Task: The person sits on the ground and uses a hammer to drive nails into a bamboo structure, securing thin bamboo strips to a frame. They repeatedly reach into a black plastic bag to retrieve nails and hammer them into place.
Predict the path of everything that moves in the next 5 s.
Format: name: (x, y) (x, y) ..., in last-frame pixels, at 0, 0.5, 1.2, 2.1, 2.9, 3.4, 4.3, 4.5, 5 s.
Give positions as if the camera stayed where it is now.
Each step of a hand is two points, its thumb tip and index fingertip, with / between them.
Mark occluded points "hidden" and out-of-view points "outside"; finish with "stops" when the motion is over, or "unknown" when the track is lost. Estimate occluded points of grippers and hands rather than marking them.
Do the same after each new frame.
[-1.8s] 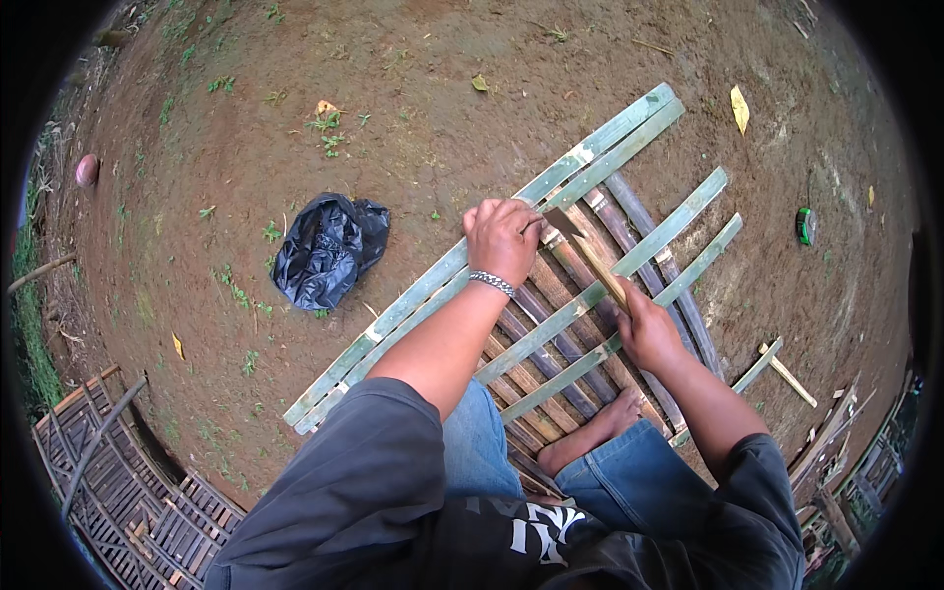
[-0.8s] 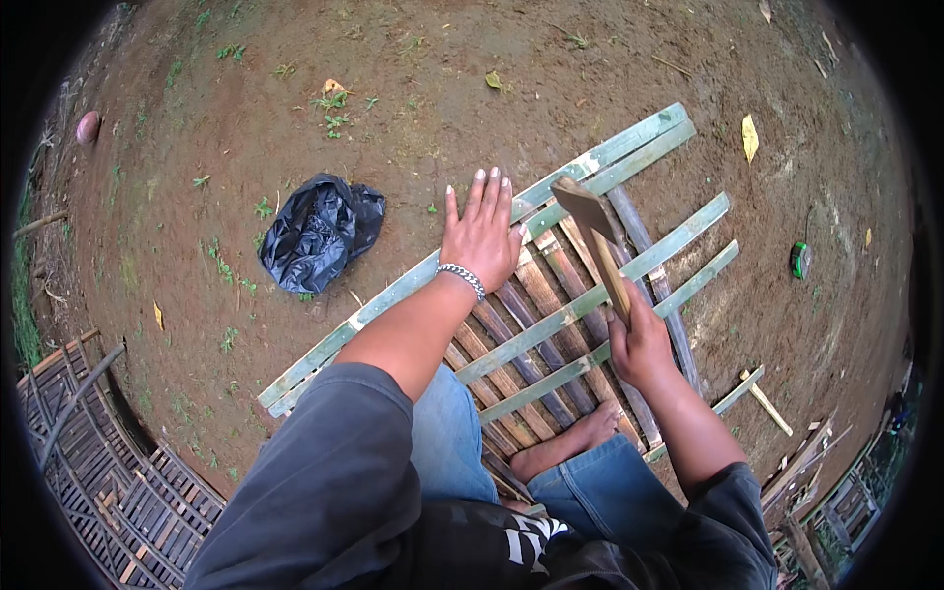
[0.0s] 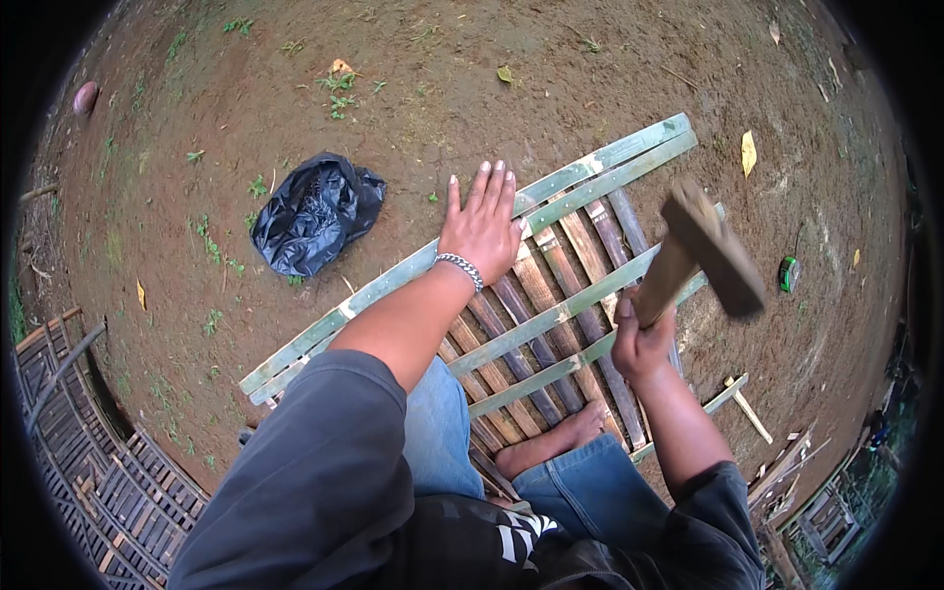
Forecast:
wooden-handled hammer: (681, 260) (636, 290) (624, 310) (602, 301) (566, 275) (568, 271) (561, 275) (584, 272) (612, 273)
left hand: (516, 220)/(505, 174) (503, 248)/(506, 201) (328, 205)/(322, 193) (506, 234)/(503, 229) (508, 236)/(504, 234) (505, 238)/(503, 234) (505, 238)/(501, 237) (495, 232)/(490, 189) (488, 238)/(487, 190)
right hand: (615, 312)/(623, 281) (655, 345)/(659, 311) (641, 371)/(647, 335) (598, 371)/(609, 341) (579, 342)/(586, 304) (576, 332)/(583, 295) (579, 332)/(583, 298) (580, 331)/(587, 293) (604, 331)/(616, 300)

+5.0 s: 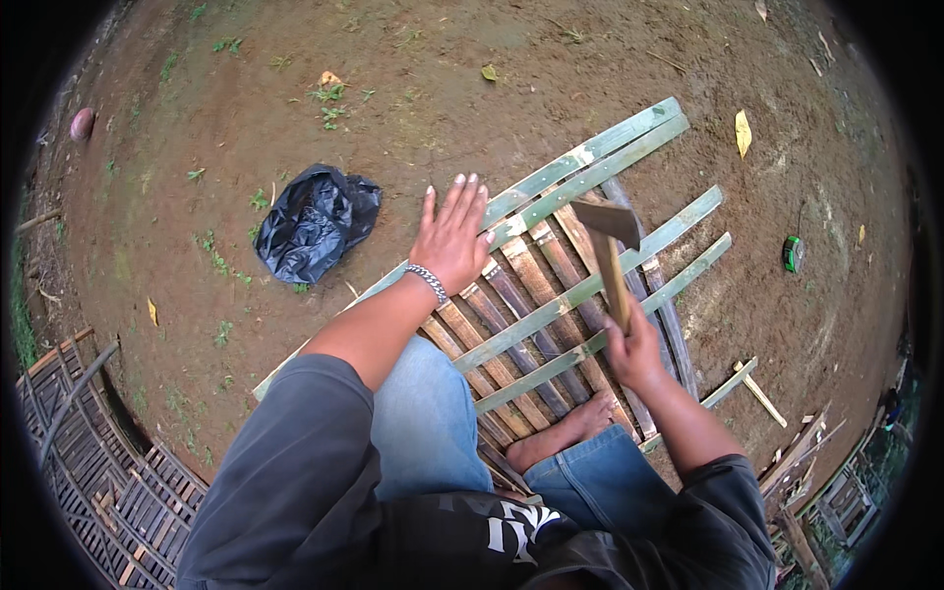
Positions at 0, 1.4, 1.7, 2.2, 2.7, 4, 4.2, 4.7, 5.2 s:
wooden-handled hammer: (609, 263) (644, 347) (653, 344) stops
small steel nail: hidden hidden hidden hidden hidden (564, 325) (551, 322) (501, 224) (493, 218)
left hand: (486, 235)/(482, 188) (567, 155)/(565, 122) (572, 138)/(564, 99) (579, 151)/(574, 116) (579, 157)/(574, 123) (564, 322)/(564, 321) (550, 309)/(549, 309) (508, 229)/(500, 225) (498, 223)/(490, 218)
right hand: (607, 321)/(618, 290) (638, 392)/(655, 360) (728, 258)/(739, 250) (771, 163)/(770, 163) (774, 163)/(767, 162) (564, 331)/(573, 311) (561, 330)/(573, 315) (638, 365)/(640, 359) (636, 367)/(639, 354)

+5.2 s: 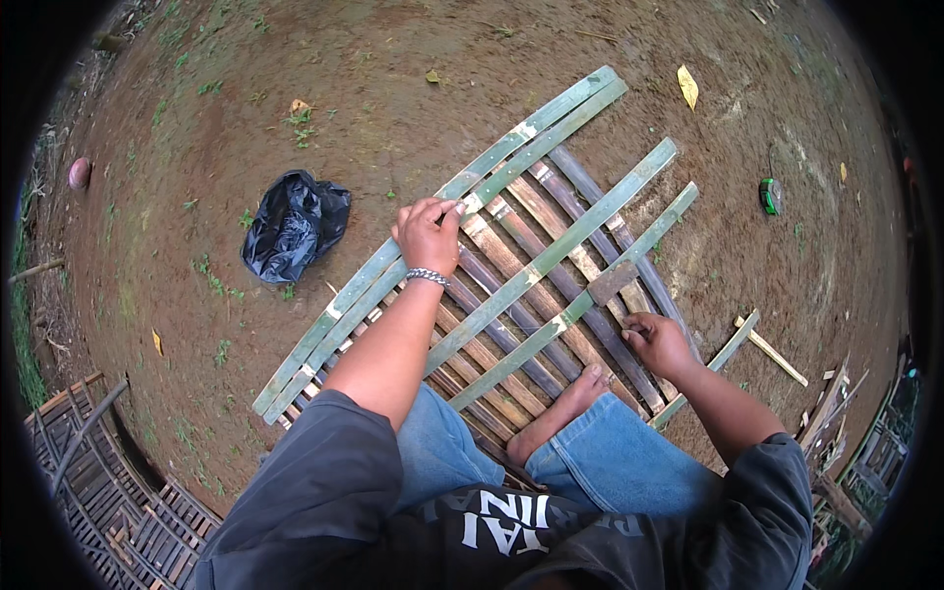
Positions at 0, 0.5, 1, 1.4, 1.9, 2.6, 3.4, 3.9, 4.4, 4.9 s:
wooden-handled hammer: (628, 298) (628, 298) (638, 304) (528, 237) (517, 228) (529, 226) (530, 229) (516, 239) (524, 213) (546, 211)
left hand: (459, 210)/(453, 208) (458, 209)/(452, 207) (465, 213)/(461, 212) (466, 215)/(464, 214) (467, 216)/(464, 215) (468, 218)/(466, 216) (437, 217)/(410, 187) unknown
right hand: (627, 335)/(628, 322) (640, 339)/(645, 329) (661, 360)/(666, 329) (574, 303)/(571, 275) (563, 286)/(556, 249) (568, 287)/(561, 250) (565, 283)/(559, 247) (565, 288)/(557, 252) (565, 274)/(560, 236) (594, 266)/(589, 231)

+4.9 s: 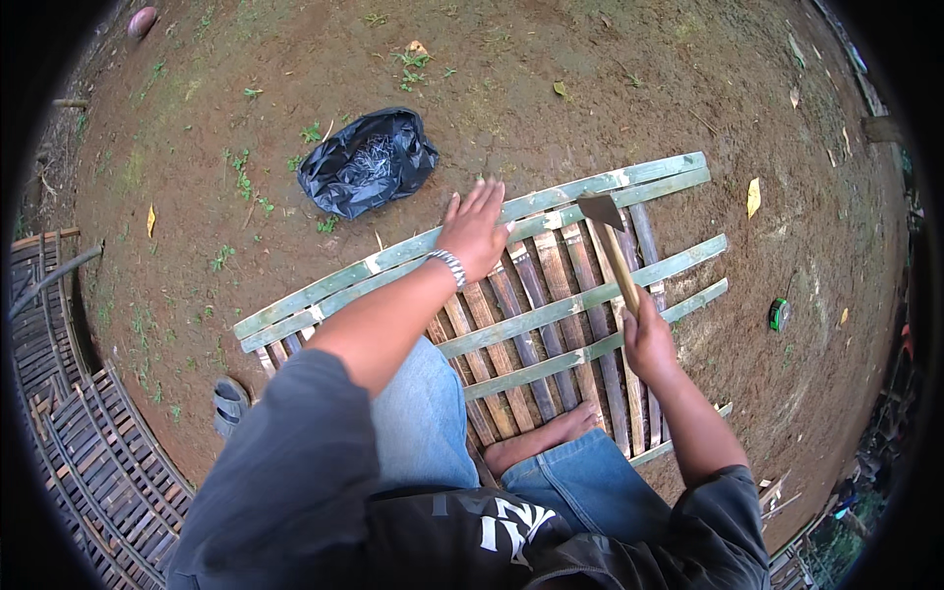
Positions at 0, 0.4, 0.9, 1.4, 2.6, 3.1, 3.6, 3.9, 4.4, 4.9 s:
wooden-handled hammer: (615, 257) (674, 337) (655, 338) (640, 328) (560, 273) (561, 271) (565, 271) (573, 275) (565, 272) (574, 264)
small steel nail: hidden hidden (378, 153) (500, 211) (507, 231) (510, 232) (512, 232) (510, 231) (511, 235) hidden
left hand: (505, 219)/(496, 187) (384, 167)/(378, 161) (377, 155)/(373, 154) (500, 216)/(497, 213) (512, 236)/(506, 233) (511, 238)/(503, 235) (510, 236)/(507, 237) (510, 237)/(507, 237) (511, 240)/(507, 241) (488, 231)/(482, 188)
right hand: (627, 318)/(635, 286) (674, 400)/(683, 374) (655, 399)/(664, 378) (644, 393)/(650, 372) (578, 331)/(584, 301) (582, 327)/(586, 293) (588, 333)/(589, 294) (588, 332)/(590, 296) (584, 332)/(588, 299) (583, 325)/(591, 289)

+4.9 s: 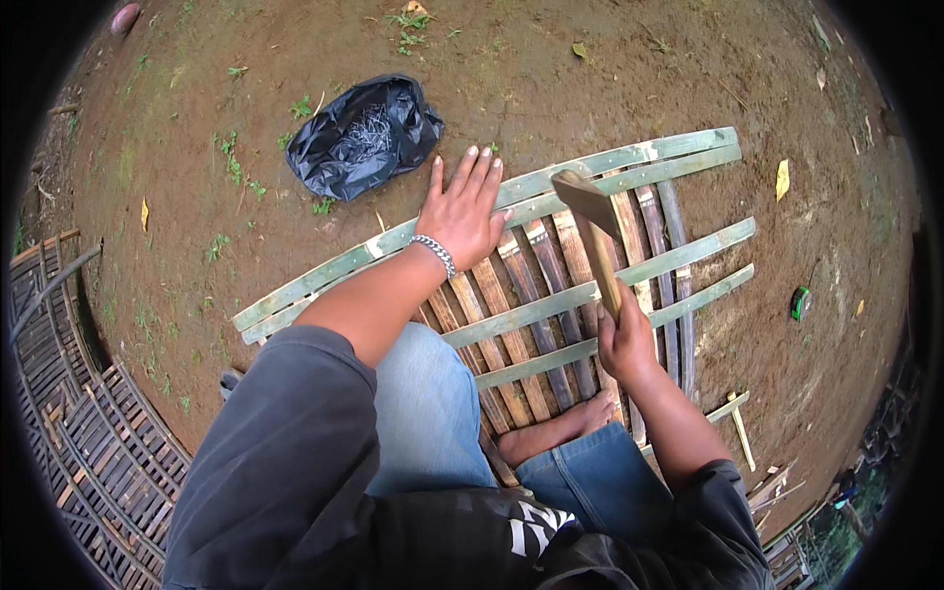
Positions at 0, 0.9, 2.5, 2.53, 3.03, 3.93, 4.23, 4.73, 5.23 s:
wooden-handled hammer: (596, 248) (618, 283) (571, 232) (569, 233) (642, 242) (648, 319) (637, 326) (640, 316) (642, 317)
right hand: (605, 315)/(615, 277) (603, 317)/(612, 283) (596, 292)/(602, 256) (598, 293)/(604, 258) (660, 316)/(669, 284) (655, 391)/(668, 363) (647, 396)/(659, 366) (664, 380)/(671, 348) (691, 356)/(690, 341)

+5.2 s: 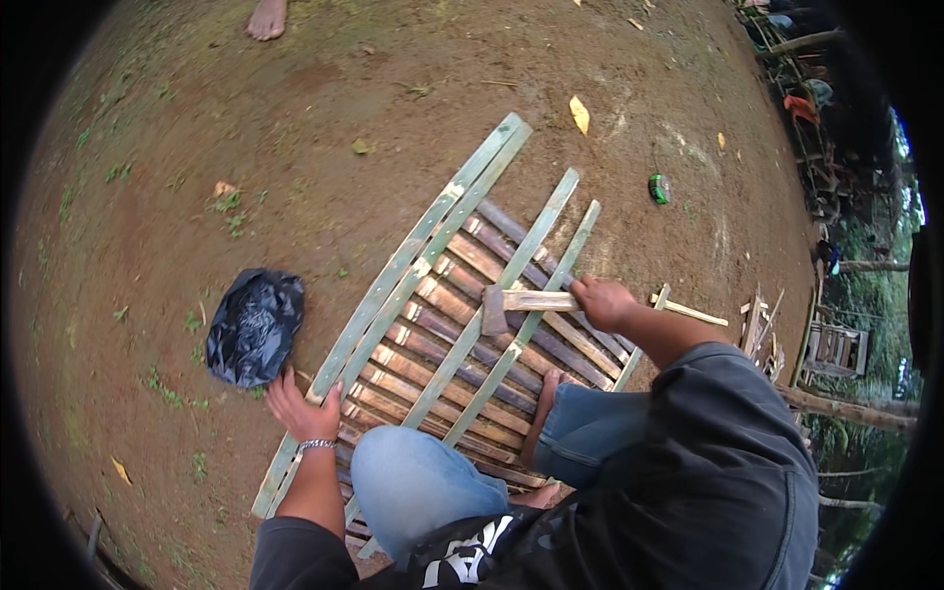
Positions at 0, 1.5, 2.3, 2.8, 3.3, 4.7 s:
wooden-handled hammer: (531, 302) (523, 293) (520, 305) (519, 307) (505, 308) (523, 323)
small bunch of steel nails: hidden hidden hidden (243, 319) (472, 374) (404, 350)
left hand: (334, 385)/(289, 367) (224, 388)/(226, 384) (259, 306)/(254, 299) (239, 314)/(231, 314) (472, 370)/(463, 365) (414, 347)/(410, 346)
right hand: (588, 302)/(580, 292) (581, 321)/(572, 302) (574, 344)/(570, 324) (572, 338)/(563, 319) (529, 366)/(532, 356) (552, 379)/(554, 364)

